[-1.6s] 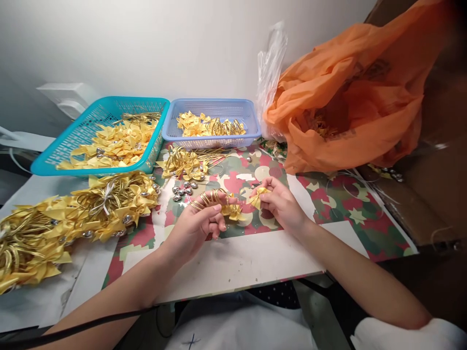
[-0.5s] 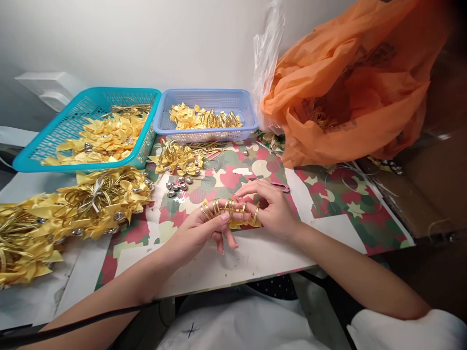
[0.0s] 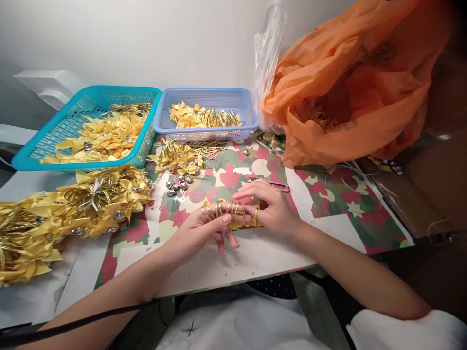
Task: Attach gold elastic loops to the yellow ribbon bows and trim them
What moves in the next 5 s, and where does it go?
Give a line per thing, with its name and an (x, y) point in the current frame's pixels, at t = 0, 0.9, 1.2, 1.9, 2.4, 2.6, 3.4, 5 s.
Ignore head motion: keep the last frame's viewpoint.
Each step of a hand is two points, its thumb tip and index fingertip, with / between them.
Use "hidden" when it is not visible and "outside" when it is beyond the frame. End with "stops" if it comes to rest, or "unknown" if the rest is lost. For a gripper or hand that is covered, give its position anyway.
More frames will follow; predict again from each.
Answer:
bunch of yellow bows with gold loops: (226, 212) (231, 214) (231, 213) (229, 224) (222, 213) (218, 207) (210, 202) (215, 210)
yellow ribbon bow: hidden hidden hidden hidden (347, 97) (307, 109) (224, 212) hidden
left hand: (234, 217)/(247, 211) (239, 227)/(245, 220) (253, 242)/(250, 230) (225, 217)/(230, 228) (213, 207)/(220, 210) (221, 203)/(226, 201) (229, 210)/(230, 206) (209, 209)/(224, 205)
right hand: (240, 204)/(234, 204) (243, 207)/(241, 210) (242, 206)/(238, 211) (320, 109)/(312, 113) (355, 84)/(346, 87) (329, 81)/(327, 88) (233, 210)/(236, 209) unknown

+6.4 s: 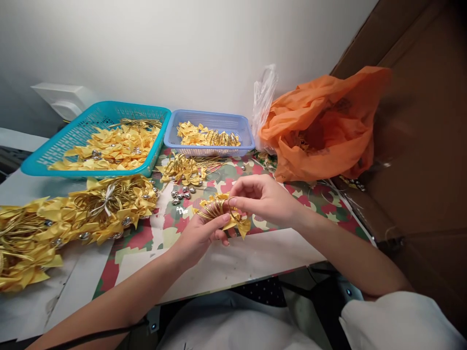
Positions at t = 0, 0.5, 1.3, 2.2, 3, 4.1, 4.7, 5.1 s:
yellow ribbon bow: hidden hidden hidden hidden hidden (264, 194) (231, 213) (231, 213)
yellow ribbon bow: hidden hidden hidden hidden hidden (253, 183) (245, 196) (245, 196)
left hand: (235, 216)/(235, 212) (236, 218)/(233, 212) (236, 219)/(236, 212) (243, 220)/(237, 222) (216, 208)/(218, 212) (221, 206)/(215, 213) (224, 207)/(217, 211) (224, 208)/(218, 213)
right hand: (226, 205)/(233, 206) (227, 208)/(230, 209) (233, 203)/(235, 207) (237, 217)/(228, 210) (288, 145)/(290, 142) (254, 185)/(254, 185) (254, 195)/(264, 191) (256, 206)/(263, 199)

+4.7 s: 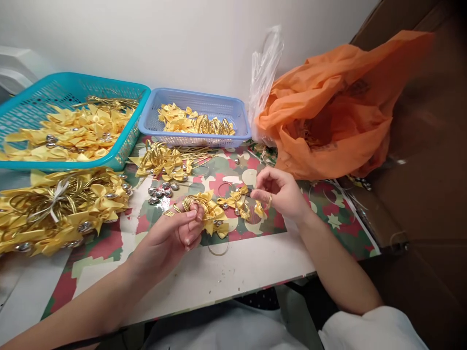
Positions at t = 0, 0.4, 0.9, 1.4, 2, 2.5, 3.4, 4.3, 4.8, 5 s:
bunch of yellow bows with gold loops: (202, 210) (201, 212) (190, 210) (183, 203) (180, 202) (183, 206) (183, 205) (189, 205) (197, 213) (192, 212)
yellow ribbon bow: (242, 208) (242, 208) (242, 208) (242, 208) (242, 208) (242, 208) (227, 204) (227, 203) (215, 219) hidden
left hand: (204, 215)/(198, 218) (205, 216)/(199, 220) (220, 220)/(210, 220) (195, 198)/(186, 206) (192, 197)/(184, 200) (203, 208)/(197, 217) (183, 193)/(172, 216) (186, 195)/(173, 218) (200, 211)/(199, 220) (204, 220)/(203, 214)
right hand: (245, 199)/(258, 192) (246, 214)/(256, 204) (218, 218)/(216, 211) (224, 242)/(229, 245) (223, 232)/(226, 239) (222, 221)/(225, 230) (223, 208)/(222, 207) (238, 206)/(235, 208) (235, 214)/(222, 221) (228, 217)/(217, 221)

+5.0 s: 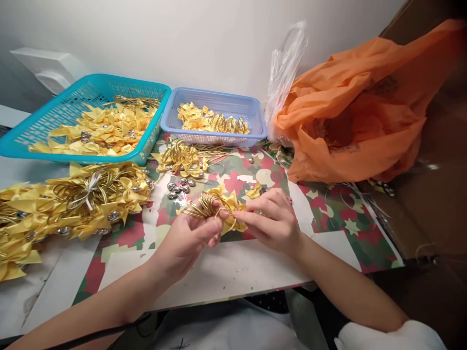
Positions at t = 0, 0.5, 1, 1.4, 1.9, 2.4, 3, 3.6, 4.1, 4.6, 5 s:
yellow ribbon bow: (253, 192) (255, 194) (247, 205) (238, 212) (239, 213) hidden hidden hidden hidden hidden hidden
yellow ribbon bow: hidden hidden hidden hidden hidden (254, 201) (267, 201) (252, 211) (247, 209) (244, 211) hidden
left hand: (225, 216)/(221, 210) (217, 201)/(209, 206) (227, 210)/(226, 204) (239, 219)/(236, 213) (237, 218)/(237, 212) (230, 212)/(227, 205) (234, 213)/(229, 203) (231, 211)/(224, 203) (232, 213)/(226, 206) (232, 213)/(226, 206) (236, 219)/(231, 218)
right hand: (245, 215)/(235, 218) (258, 194)/(262, 192) (257, 192)/(260, 193) (250, 211)/(252, 212) (252, 209)/(255, 207) (263, 203)/(271, 205) (274, 199)/(278, 194) (255, 201)/(263, 213) (253, 198)/(255, 203) (251, 201)/(246, 202) (233, 245)/(211, 223)

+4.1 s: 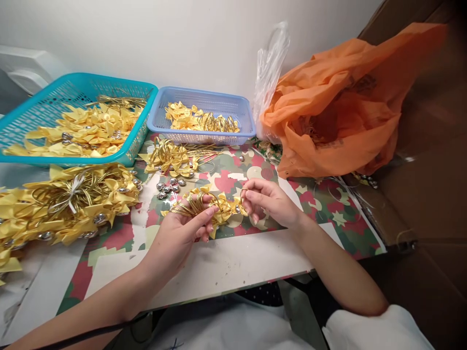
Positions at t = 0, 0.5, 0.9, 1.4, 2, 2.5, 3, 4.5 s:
yellow ribbon bow: hidden hidden hidden hidden (330, 109) (260, 195) (257, 209) (265, 217)
left hand: (221, 209)/(216, 203) (221, 210)/(216, 203) (226, 215)/(222, 215) (217, 203)/(209, 199) (213, 202)/(205, 204) (213, 202)/(203, 203) (215, 204)/(206, 205) (219, 206)/(209, 200)
right hand: (241, 194)/(245, 200) (239, 198)/(235, 199) (223, 241)/(201, 221) unknown

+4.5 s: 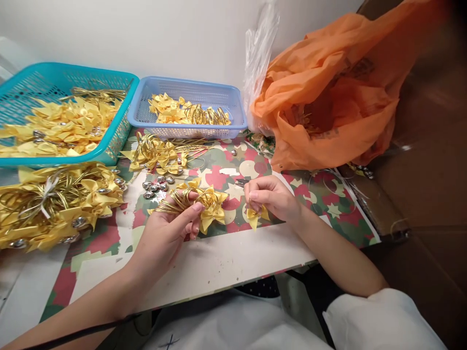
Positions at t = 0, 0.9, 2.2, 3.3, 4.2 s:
bunch of yellow bows with gold loops: (192, 203) (202, 206) (195, 207) (195, 204) (197, 214)
yellow ribbon bow: (255, 214) (229, 222) (230, 217) hidden hidden
left hand: (207, 204)/(197, 199) (224, 216)/(216, 205) (215, 209)/(216, 202) (223, 220)/(208, 215) (210, 208)/(205, 209)
right hand: (247, 197)/(261, 207) (229, 205)/(226, 217) (239, 199)/(234, 202) (221, 203)/(205, 194) (300, 99)/(305, 91)

